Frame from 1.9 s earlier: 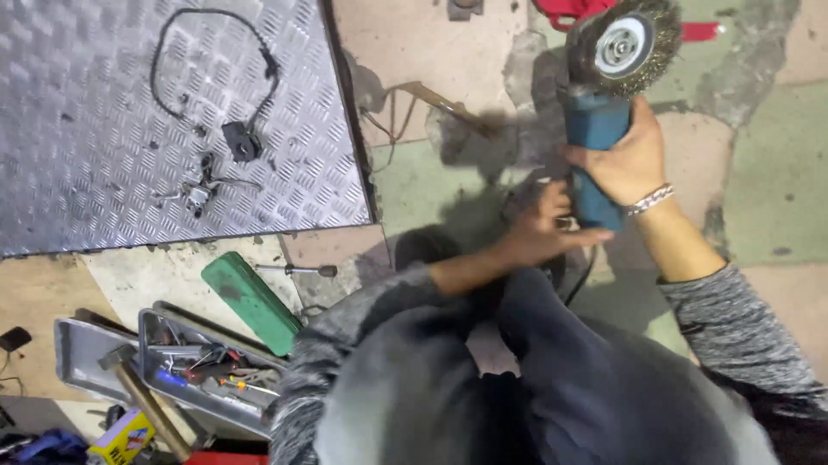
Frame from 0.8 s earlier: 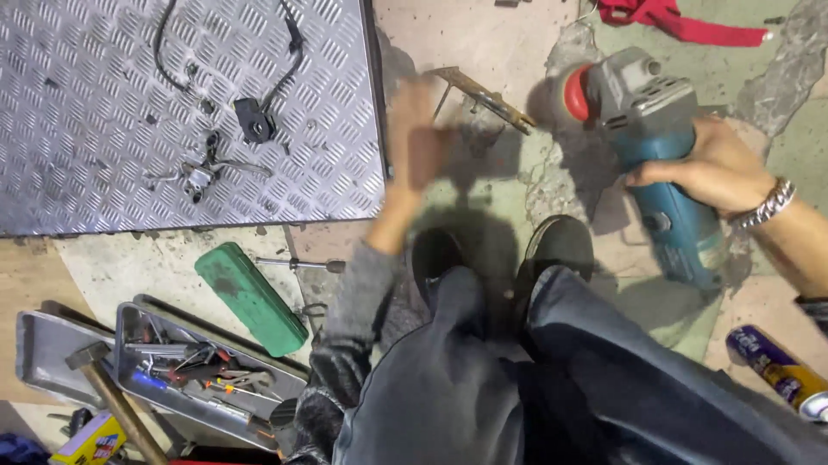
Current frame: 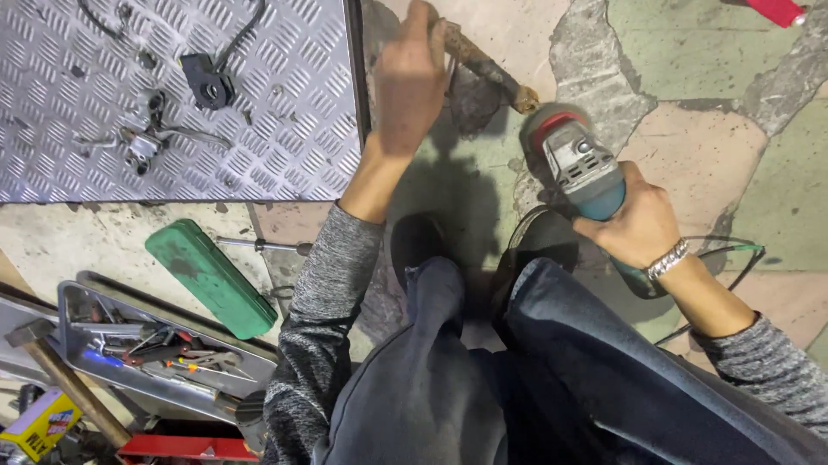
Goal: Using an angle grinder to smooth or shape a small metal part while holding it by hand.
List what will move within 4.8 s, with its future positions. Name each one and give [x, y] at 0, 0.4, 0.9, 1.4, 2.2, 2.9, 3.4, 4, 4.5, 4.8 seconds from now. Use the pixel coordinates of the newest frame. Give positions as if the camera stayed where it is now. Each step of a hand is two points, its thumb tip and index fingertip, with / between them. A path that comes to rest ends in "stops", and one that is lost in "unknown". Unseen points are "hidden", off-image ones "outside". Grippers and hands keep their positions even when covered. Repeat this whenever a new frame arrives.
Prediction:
teal angle grinder with wire brush: [598, 196] [585, 188] [579, 183] [590, 183] [609, 179] [594, 178] [586, 173] [579, 178] [572, 195] [577, 199]
rusty metal kickstand: [476, 61] [484, 65] [492, 66] [496, 68] [523, 77] [518, 74] [512, 71] [520, 74] [527, 89] [533, 97]
left hand: [439, 26]/[424, 1] [460, 38]/[457, 12] [462, 46]/[469, 8] [469, 52]/[471, 23] [480, 85]/[506, 64] [488, 78]/[504, 51] [477, 74]/[497, 46] [477, 73]/[505, 49] [486, 91]/[502, 70] [483, 108]/[496, 90]
right hand: [583, 222]/[612, 178] [570, 215]/[601, 170] [564, 210]/[592, 160] [573, 212]/[600, 159] [592, 209]/[619, 159] [578, 207]/[611, 159] [574, 199]/[613, 147] [574, 198]/[609, 147] [553, 225]/[569, 171] [552, 226]/[568, 189]

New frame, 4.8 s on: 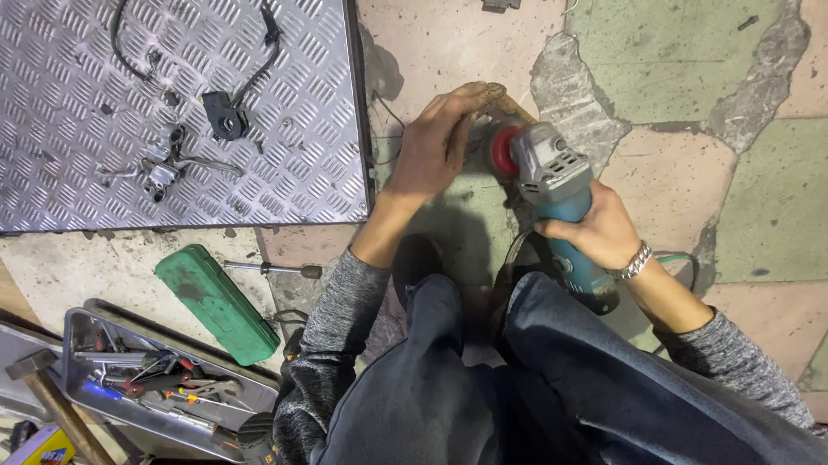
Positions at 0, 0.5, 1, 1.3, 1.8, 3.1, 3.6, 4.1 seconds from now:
teal angle grinder with wire brush: [564, 204] [569, 203] [576, 192] [588, 196] [575, 195] [571, 186] [592, 174] [595, 161]
rusty metal kickstand: [508, 105] [507, 107] [499, 103] [502, 105] [499, 96] [482, 97] [481, 98] [486, 119]
left hand: [470, 122]/[480, 105] [465, 119]/[479, 105] [463, 117]/[477, 102] [459, 113]/[471, 99] [461, 111]/[470, 86] [443, 97]/[448, 81] [439, 107]/[444, 94] [459, 124]/[453, 120]
right hand: [542, 231]/[556, 196] [542, 230]/[559, 196] [546, 211]/[568, 179] [560, 214]/[586, 188] [560, 221]/[588, 177] [559, 210]/[588, 165] [573, 205]/[590, 154] [563, 181]/[597, 155]

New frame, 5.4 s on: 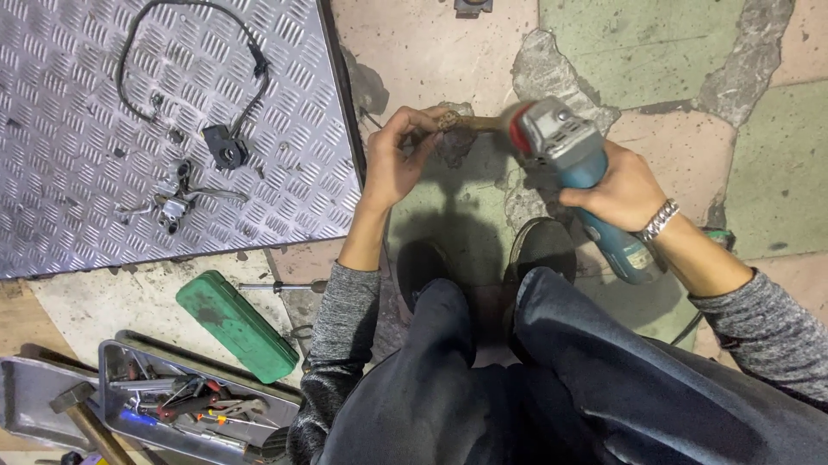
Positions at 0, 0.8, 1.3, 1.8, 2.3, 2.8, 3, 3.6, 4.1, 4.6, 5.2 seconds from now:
teal angle grinder with wire brush: [585, 172] [554, 177] [545, 175] [561, 177] [584, 167] [573, 170] [587, 168] [562, 181] [562, 182] [584, 171] [589, 173]
rusty metal kickstand: [468, 124] [452, 121] [443, 123] [444, 132] [464, 137] [459, 141] [464, 146] [458, 140] [455, 135] [472, 122] [469, 120]
left hand: [439, 133]/[435, 128] [434, 130]/[430, 115] [435, 137]/[424, 105] [437, 145]/[434, 117] [439, 153]/[442, 128] [437, 152]/[446, 127] [437, 156]/[451, 133] [441, 154]/[453, 128] [442, 153]/[445, 129] [438, 139]/[442, 127] [447, 126]/[442, 110]
right hand: [551, 195]/[581, 162] [527, 205]/[546, 166] [523, 206]/[539, 163] [530, 203]/[549, 167] [550, 188]/[577, 161] [539, 196]/[563, 164] [549, 189]/[574, 164] [532, 206]/[553, 174] [532, 208]/[555, 176] [553, 190]/[580, 162] [560, 193]/[590, 163]

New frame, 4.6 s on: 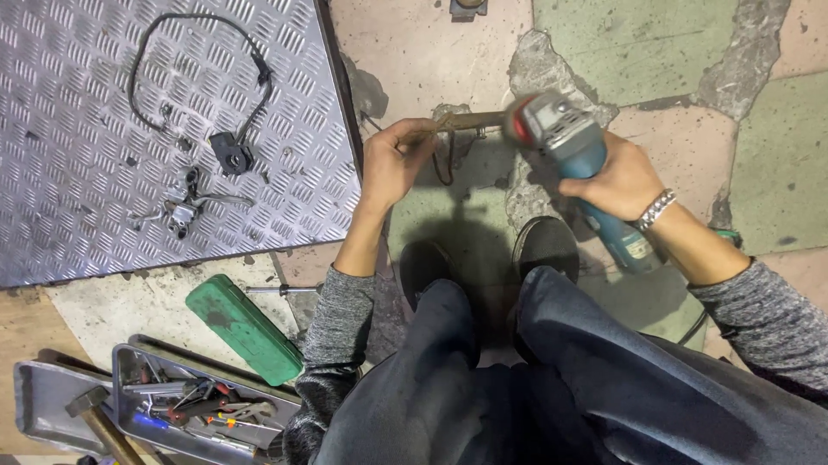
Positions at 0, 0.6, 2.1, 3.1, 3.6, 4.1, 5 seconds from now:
teal angle grinder with wire brush: [585, 163] [590, 164] [605, 169] [596, 169] [596, 164] [589, 169] [590, 173]
rusty metal kickstand: [463, 123] [461, 120] [483, 134] [476, 140] stops
left hand: [432, 142]/[434, 129] [440, 128]/[435, 113] [461, 156]/[466, 126] [453, 168]/[451, 144] stops
right hand: [554, 185]/[580, 154] [561, 187]/[591, 154] [593, 196]/[610, 164] [565, 189]/[591, 167] [565, 183]/[588, 159] [561, 190]/[590, 164] [559, 193]/[590, 169]

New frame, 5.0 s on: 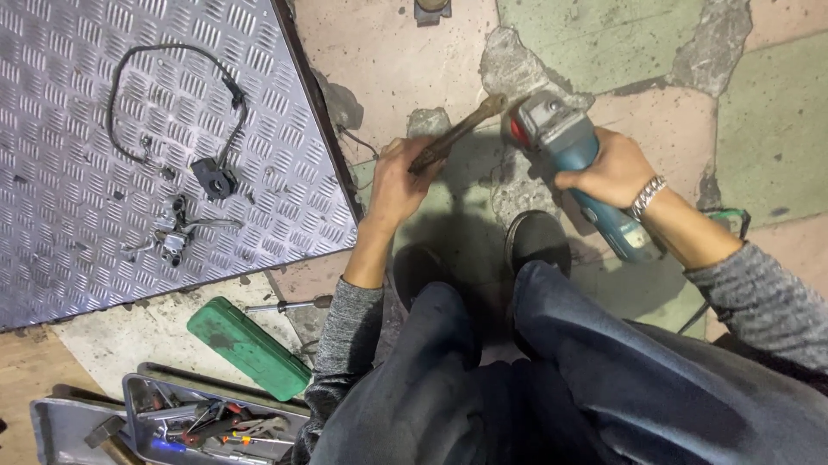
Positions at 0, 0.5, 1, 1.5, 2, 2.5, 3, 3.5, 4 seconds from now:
teal angle grinder with wire brush: [578, 158] [582, 151] [580, 151] [580, 150] [574, 146] [566, 144] stops
rusty metal kickstand: [457, 133] [454, 133] [453, 134] [459, 138] [475, 142] [481, 140] stops
left hand: [438, 161]/[436, 140] [435, 162]/[433, 140] [437, 162]/[431, 142] [439, 172]/[438, 152] [450, 170]/[450, 171] [468, 164]/[467, 160] [470, 183]/[472, 178] [466, 193]/[464, 186] [467, 178]/[469, 168]
right hand: [548, 181]/[580, 153] [552, 170]/[582, 145] [549, 175]/[581, 149] [545, 172]/[575, 146] [545, 175]/[579, 140] [545, 175]/[582, 131] stops

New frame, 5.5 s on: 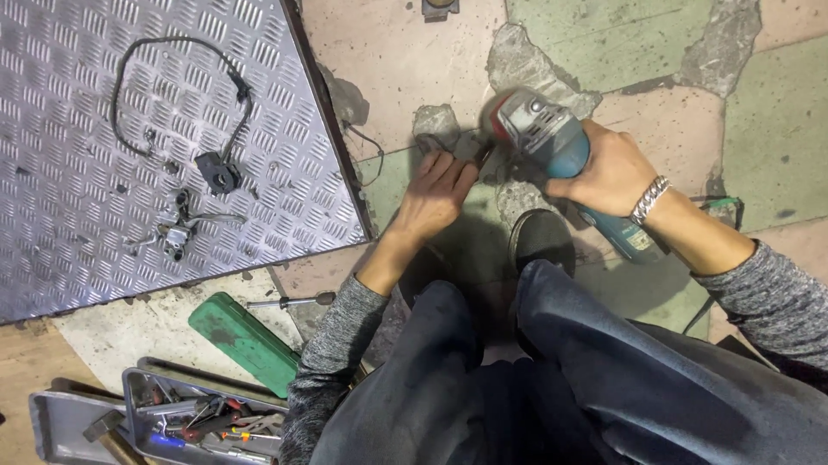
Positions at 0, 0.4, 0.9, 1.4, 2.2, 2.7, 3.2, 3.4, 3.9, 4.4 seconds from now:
teal angle grinder with wire brush: [567, 159] [568, 164] [560, 177] [552, 176] [564, 153] [554, 172] [548, 176] [550, 174] [550, 176] [555, 168]
rusty metal kickstand: [483, 151] [478, 156] [469, 157] [461, 150] [473, 154] [470, 166] stops
left hand: [466, 171]/[474, 168] [463, 175]/[462, 176] [463, 187]/[457, 177] [450, 175]/[447, 162] [459, 183]/[463, 175] [465, 187]/[468, 183] [464, 187]/[466, 186] [464, 187]/[467, 183] [459, 182]/[463, 177] [459, 184]/[461, 176]
right hand: [536, 186]/[571, 146] [539, 188]/[562, 150] [533, 208]/[556, 165] [530, 206]/[551, 162] [535, 186]/[560, 146] [531, 204]/[554, 160] [531, 211]/[550, 167] [534, 207]/[554, 162] [530, 210]/[550, 164] [532, 198]/[552, 158]

